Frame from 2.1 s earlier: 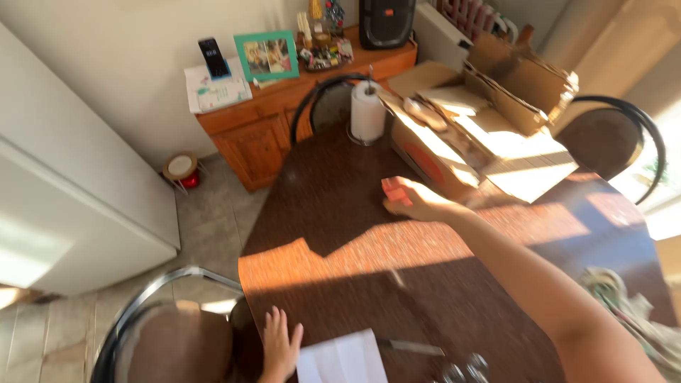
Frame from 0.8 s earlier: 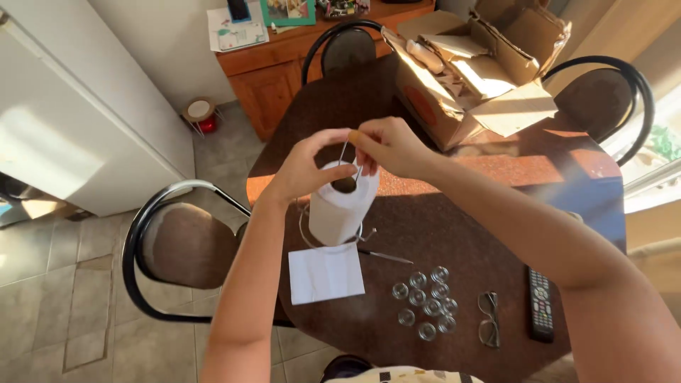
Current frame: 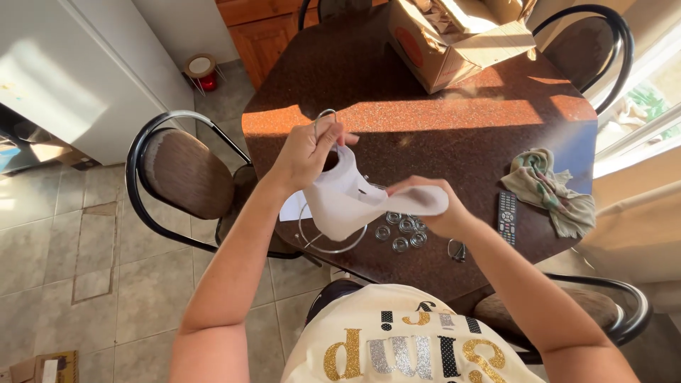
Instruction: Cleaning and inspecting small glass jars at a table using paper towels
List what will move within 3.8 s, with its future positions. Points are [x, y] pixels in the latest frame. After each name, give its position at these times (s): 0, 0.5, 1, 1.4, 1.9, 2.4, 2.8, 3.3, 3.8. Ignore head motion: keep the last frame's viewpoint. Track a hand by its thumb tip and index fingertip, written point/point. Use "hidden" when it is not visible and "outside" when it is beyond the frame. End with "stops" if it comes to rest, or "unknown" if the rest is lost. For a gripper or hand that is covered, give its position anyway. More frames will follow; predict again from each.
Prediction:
paper towel roll on wire holder: [338, 197] [322, 126] [386, 108] [380, 106] stops
white paper towel sheet: [413, 200] [473, 208] [491, 252] [453, 231] [436, 221] [411, 194] [418, 185] [400, 165] [412, 169]
small glass jar: [416, 191] [416, 191] [416, 191] [416, 191] [416, 191] [413, 198] [402, 168] [406, 165] [411, 161]
left hand: [342, 124]/[344, 148] [294, 60]/[304, 82] [381, 70]/[381, 78] [447, 205]/[455, 181] [415, 246]/[409, 233] [376, 230]/[378, 230] [399, 159]/[404, 147] [382, 140]/[397, 175] [406, 151]/[400, 161]
right hand: [400, 208]/[388, 195] [490, 209]/[492, 212] [500, 258]/[515, 257] [464, 224]/[475, 225] [443, 209]/[444, 211] [416, 205]/[407, 192] [404, 189]/[412, 165] [404, 187]/[411, 171] [410, 177]/[402, 178]

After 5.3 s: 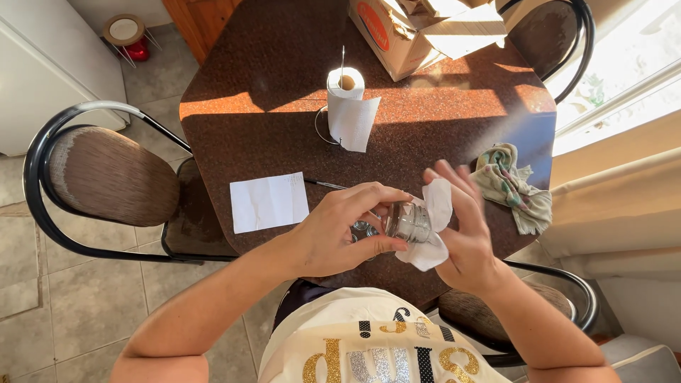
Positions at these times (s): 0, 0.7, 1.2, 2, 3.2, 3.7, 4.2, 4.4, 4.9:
white paper towel sheet: [433, 226] [419, 217] [416, 206] [423, 216] [430, 179] [405, 163] [431, 221] [433, 225] [426, 230]
small glass jar: [406, 221] [400, 214] [400, 214] [412, 201] [413, 192] [378, 163] [327, 165] stops
left hand: [405, 246]/[412, 196] [399, 221]/[418, 196] [407, 213]/[404, 213] [417, 215]/[414, 179] [424, 210]/[420, 177] [366, 176]/[371, 157] [326, 177]/[326, 165] [348, 205]/[358, 187] [369, 210]/[377, 193]
right hand: [411, 246]/[410, 225] [424, 208]/[393, 190] [411, 229]/[430, 230] [429, 184]/[403, 196] [412, 210]/[436, 187] [416, 152]/[412, 176] [436, 221]/[430, 218] [439, 225]/[433, 227] [429, 228]/[435, 227]

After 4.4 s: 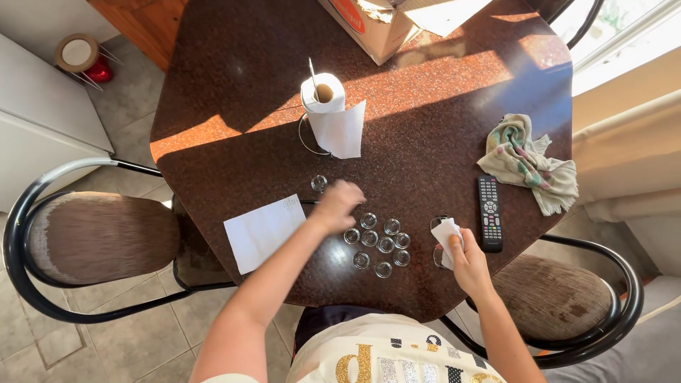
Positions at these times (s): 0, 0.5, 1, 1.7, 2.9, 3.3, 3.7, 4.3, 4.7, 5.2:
white paper towel sheet: [446, 237] [439, 248] [395, 256] [399, 292] [407, 306] [405, 317] [395, 293] [400, 302] [428, 301] [426, 256]
small glass jar: [368, 220] [371, 213] [372, 257] [388, 295] [388, 322] [397, 325] [390, 314] [394, 323] [391, 334] [407, 370]
left hand: [350, 218]/[358, 197] [373, 226]/[379, 206] [388, 270]/[386, 240] [394, 309]/[391, 271] [391, 302]/[398, 293] [400, 319]/[407, 305] [398, 297]/[404, 288] [402, 325]/[406, 282] [396, 340]/[402, 288] [427, 339]/[425, 311]
right hand: [452, 238]/[446, 238] [442, 246]/[448, 243] [400, 281]/[390, 259] [409, 308]/[397, 288] [419, 312]/[405, 301] [422, 326]/[413, 321] [413, 320]/[398, 286] [427, 313]/[405, 301] [455, 294]/[452, 299] [445, 275]/[431, 256]

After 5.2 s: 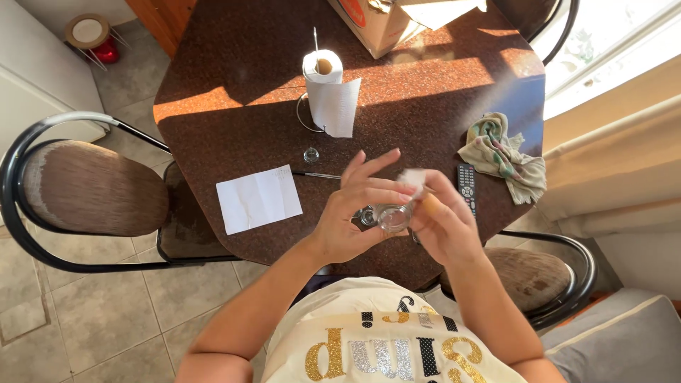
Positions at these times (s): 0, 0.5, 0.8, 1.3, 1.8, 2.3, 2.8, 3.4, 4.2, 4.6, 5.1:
white paper towel sheet: [413, 183] [404, 225] [386, 193] [399, 216] [428, 232] [422, 222] [367, 182] [381, 191] [385, 196] [434, 200] [435, 212]
small glass jar: [394, 216] [369, 188] [381, 209] [375, 207] [339, 157] stops
small glass jar: hidden hidden hidden hidden [340, 212] [337, 210] [356, 193] [376, 194] [382, 193] [328, 193] [326, 176]
left hand: [410, 233]/[410, 203] [393, 221]/[386, 173] [392, 228]/[388, 189] [388, 224]/[379, 193] [343, 168]/[338, 153] [345, 220]/[341, 203] [370, 210]/[364, 174] [375, 199]/[382, 171] [387, 209]/[377, 178] [337, 200]/[324, 188] [362, 224]/[357, 202]
right hand: [428, 199]/[417, 185] [425, 218]/[411, 219] [394, 236]/[386, 221] [413, 212]/[401, 215] [446, 230]/[432, 227] [439, 226]/[430, 228] [380, 200]/[370, 187] [390, 182]/[370, 194] [393, 188]/[368, 196] [450, 198]/[431, 200] [449, 213]/[437, 207]

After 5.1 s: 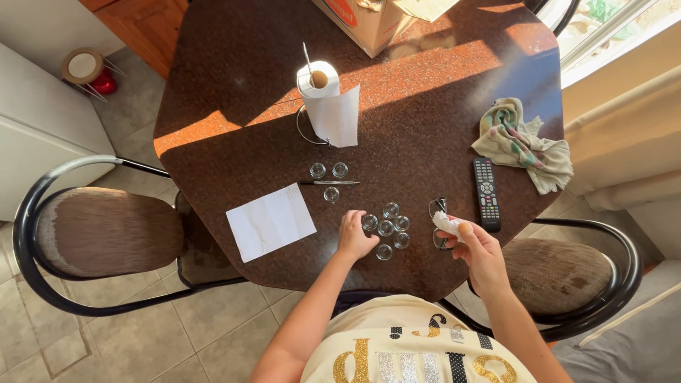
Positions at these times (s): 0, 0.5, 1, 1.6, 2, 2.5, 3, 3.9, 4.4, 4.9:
white paper towel sheet: [447, 224] [391, 216] [399, 252] [398, 221] [398, 222] [437, 229] [453, 237] [437, 201] [435, 193] [433, 184]
small glass jar: [368, 222] [377, 225] [387, 257] [371, 227] [390, 231] [388, 243] [360, 203] [354, 196] stops
left hand: [373, 236]/[365, 214] [387, 233]/[385, 212] [385, 257]/[391, 254] [375, 228]/[379, 213] [406, 247]/[396, 222] [404, 254]/[386, 234] [361, 212]/[359, 199] [374, 227]/[374, 211] [319, 101]/[283, 77] [309, 69]/[302, 62]
right hand: [462, 225]/[449, 218] [403, 229]/[396, 213] [400, 277]/[391, 256] [424, 220]/[413, 226] [409, 219]/[390, 223] [443, 217]/[437, 231] [461, 224]/[454, 235] [449, 200]/[441, 201] [354, 136]/[379, 104] [378, 123]/[392, 122]

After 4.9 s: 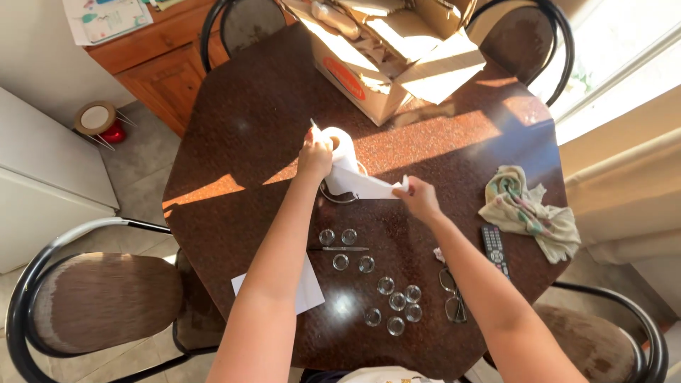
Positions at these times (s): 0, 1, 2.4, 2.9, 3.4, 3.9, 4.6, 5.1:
paper towel roll on wire holder: [339, 160] [339, 176] stops
white paper towel sheet: [378, 188] [480, 288] [440, 319] [413, 307] [428, 313] [452, 351] [439, 303] [501, 311]
small glass jar: [386, 285] [391, 283] [397, 350] [406, 359] [437, 368] [422, 356] [414, 334] [352, 302]
left hand: [324, 140]/[316, 132] [396, 295]/[395, 275] [408, 358]/[407, 325] [422, 361]/[417, 333] [456, 370]/[432, 340] [439, 361]/[422, 322] [403, 297]/[420, 328] [366, 305]/[354, 286]
right hand: [392, 192]/[406, 191] [488, 283]/[499, 280] outside/[418, 356] [426, 316]/[406, 319] [446, 286]/[419, 287] [488, 327]/[475, 328] [425, 315]/[435, 326] [521, 280]/[510, 309]

